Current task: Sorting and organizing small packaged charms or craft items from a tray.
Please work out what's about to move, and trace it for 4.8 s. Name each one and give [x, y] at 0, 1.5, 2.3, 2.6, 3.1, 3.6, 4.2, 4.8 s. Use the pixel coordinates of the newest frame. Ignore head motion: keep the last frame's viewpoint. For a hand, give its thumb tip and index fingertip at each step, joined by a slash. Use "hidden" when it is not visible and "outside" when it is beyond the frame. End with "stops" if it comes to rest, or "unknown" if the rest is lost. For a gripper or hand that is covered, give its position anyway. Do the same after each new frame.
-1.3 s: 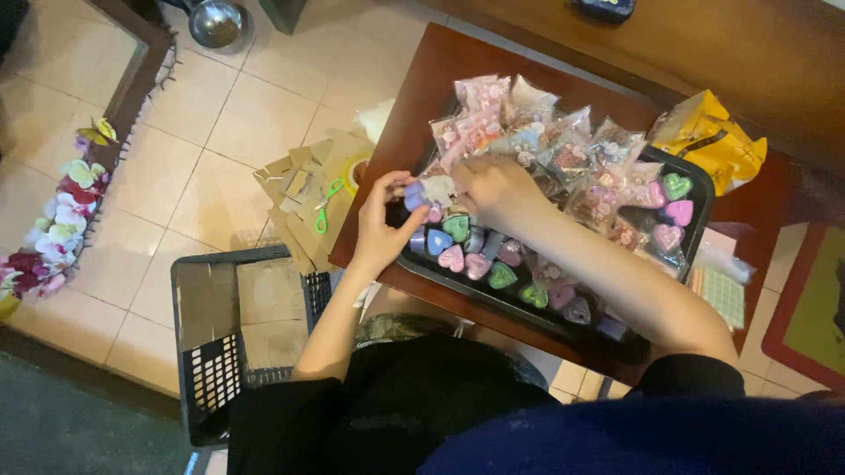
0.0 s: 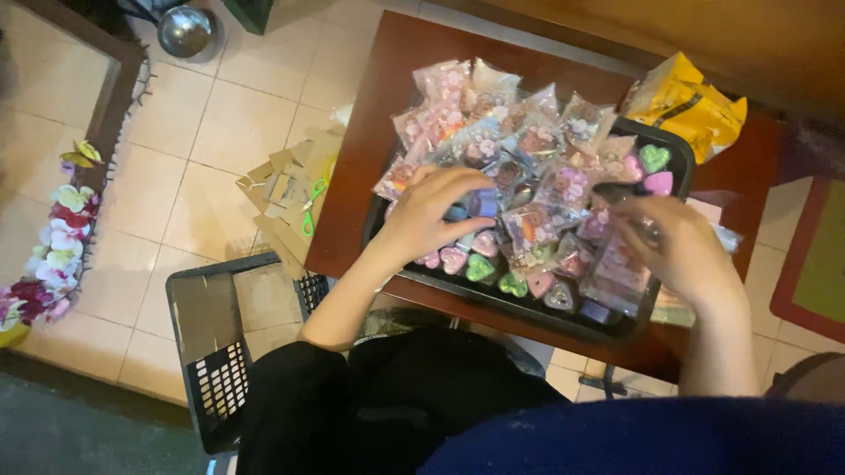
purple heart-shaped box: [483, 203] [414, 206] [569, 234] [615, 255] [535, 235] [501, 207] [661, 262] [681, 261]
clear bag with green checked back: [703, 274] [703, 274] [703, 274] [703, 274] [686, 275] [709, 246] [690, 250] [706, 243]
left hand: [488, 224]/[486, 185] [426, 222]/[418, 185] [557, 254]/[585, 210] [603, 271]/[635, 236] [534, 265]/[547, 225] [503, 226]/[502, 178] [655, 283]/[672, 237] [676, 273]/[700, 227]
right hand: [615, 233]/[612, 213] [477, 231]/[472, 212] [654, 274]/[666, 251] [672, 284]/[686, 254] [683, 261]/[691, 253] [727, 218]/[735, 224] [693, 228]/[697, 226] [700, 224]/[709, 223]

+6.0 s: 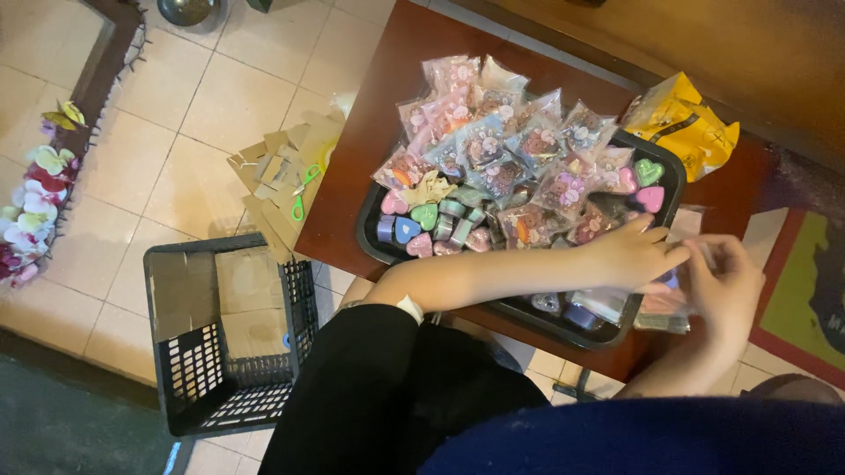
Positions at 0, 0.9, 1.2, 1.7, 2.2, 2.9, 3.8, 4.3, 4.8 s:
purple heart-shaped box: [665, 277] [666, 281] [676, 278] hidden hidden hidden [531, 147] [575, 159] [556, 156]
clear bag with green checked back: [695, 260] [699, 254] [721, 259] [718, 259] [736, 266] [798, 272] [561, 164] [531, 162] [516, 180]
left hand: [665, 290]/[687, 246] [665, 296]/[683, 256] [675, 293]/[685, 255] [665, 283]/[678, 243] [669, 286]/[679, 246] [690, 270]/[685, 235] [532, 137]/[539, 127] [535, 153]/[564, 120] [524, 167]/[522, 79]
right hand: [690, 246]/[694, 245] [696, 241]/[703, 244] [740, 253]/[743, 256] [719, 242]/[727, 245] [729, 244]/[742, 246] [830, 265]/[835, 269] [526, 184]/[562, 152] [550, 172]/[591, 148] [551, 174]/[570, 145]

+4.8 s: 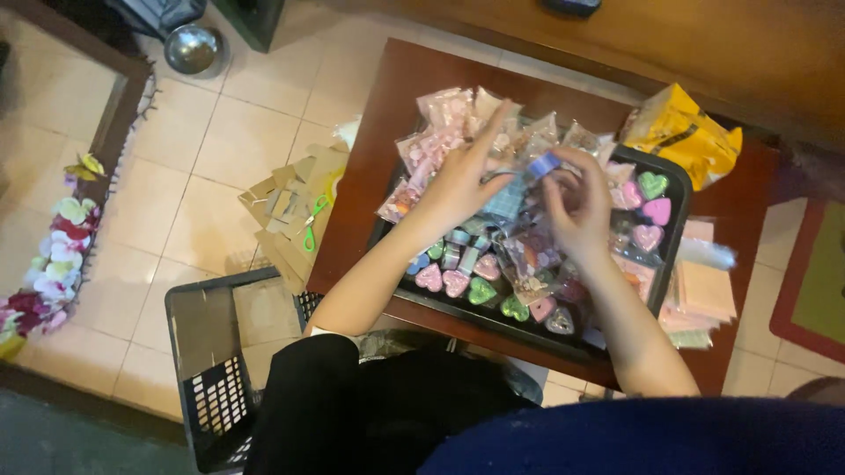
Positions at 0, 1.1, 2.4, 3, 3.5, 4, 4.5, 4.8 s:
purple heart-shaped box: [543, 166] [532, 179] [495, 189] [504, 180] [507, 181] [506, 189] [514, 188] hidden
left hand: [512, 180]/[500, 96] [516, 197]/[518, 156] [498, 204]/[509, 112] [498, 187]/[505, 133] [497, 175]/[490, 162] [498, 171]/[490, 146] [500, 200]/[506, 163] [503, 177]/[506, 155]
right hand: [540, 185]/[555, 155] [537, 190]/[559, 180] [510, 206]/[515, 182] [522, 191]/[549, 155] [531, 186]/[540, 178] [528, 189]/[540, 170] [541, 180]/[545, 176] [544, 180]/[548, 177]

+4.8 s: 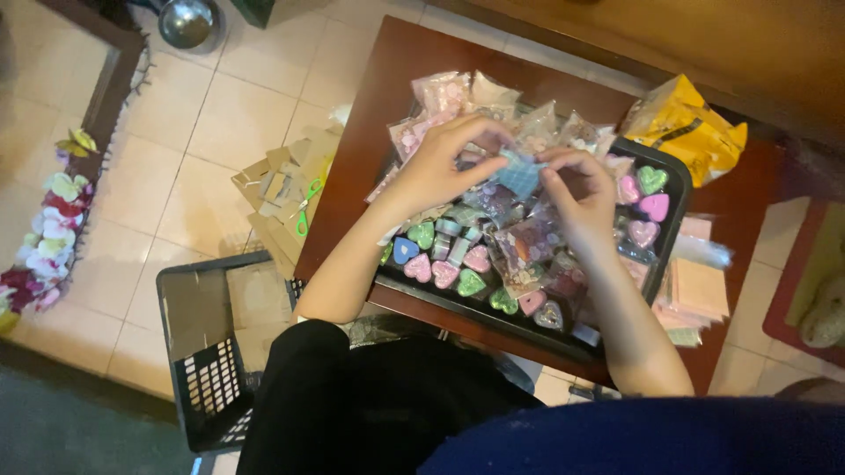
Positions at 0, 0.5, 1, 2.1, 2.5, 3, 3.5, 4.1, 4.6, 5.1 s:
clear bag with green checked back: [518, 173] [521, 204] [526, 219] [531, 216] [531, 214] [533, 208] [549, 198] [561, 181] [565, 190] [550, 195]
left hand: [505, 168]/[509, 144] [509, 195]/[505, 178] [514, 208]/[513, 199] [513, 203]/[531, 189] [512, 194]/[524, 192] [513, 199]/[525, 165] [523, 218]/[535, 187] [524, 198]/[530, 159] [523, 202]/[535, 171] [528, 198]/[530, 176]
right hand: [547, 171]/[551, 169] [561, 197]/[563, 192] [554, 211]/[564, 201] [565, 210]/[567, 200] [568, 207]/[563, 205] [559, 209]/[576, 182] [569, 205]/[584, 183] [560, 212]/[583, 169] [577, 202]/[588, 184] [561, 211]/[570, 191]

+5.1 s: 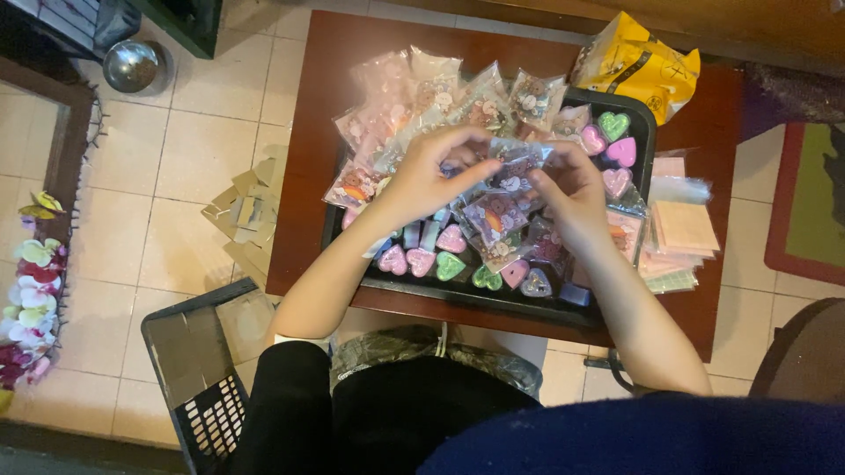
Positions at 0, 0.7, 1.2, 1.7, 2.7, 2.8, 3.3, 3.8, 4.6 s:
right hand: [532, 177]/[538, 155] [520, 191]/[529, 151] [528, 180]/[548, 143] [526, 182]/[544, 151] [538, 174]/[547, 157] [538, 173]/[547, 157] [548, 165]/[544, 160] [556, 158]/[553, 159] [562, 156]/[557, 160]

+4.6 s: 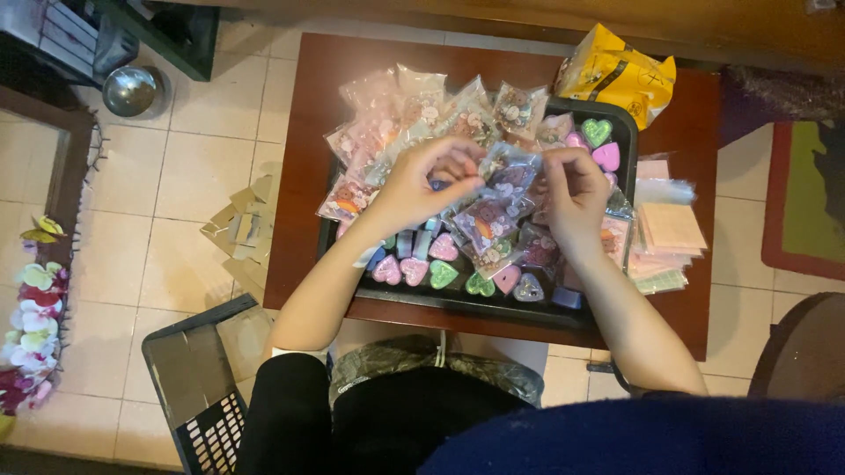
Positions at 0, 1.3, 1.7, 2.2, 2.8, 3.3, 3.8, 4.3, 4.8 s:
purple heart-shaped box: [511, 170] [503, 174] [498, 169] [496, 170] [577, 133] [570, 181] hidden hidden hidden
clear bag with green checked back: [511, 170] [503, 174] [498, 169] [496, 170] [579, 131] [570, 180] hidden hidden hidden
clear packet with pink heart: hidden hidden hidden hidden [516, 179] [516, 179] [513, 180] [570, 162] [556, 139]
bluish printed charm packet: hidden hidden hidden hidden [450, 174] [450, 174] [450, 174] [450, 174] [468, 162]
left hand: [478, 186]/[481, 154] [483, 193]/[486, 159] [478, 184]/[475, 154] [477, 185]/[477, 157] [466, 167]/[460, 132] [464, 191]/[462, 138] [462, 191]/[463, 143] [464, 189]/[463, 139] [468, 184]/[455, 161]
right hand: [549, 162]/[543, 166] [543, 168]/[538, 166] [515, 188]/[526, 157] [510, 190]/[523, 160] [600, 145]/[628, 126] [582, 171]/[593, 150] [522, 198]/[538, 162] [587, 172]/[611, 134] [537, 174]/[543, 157]

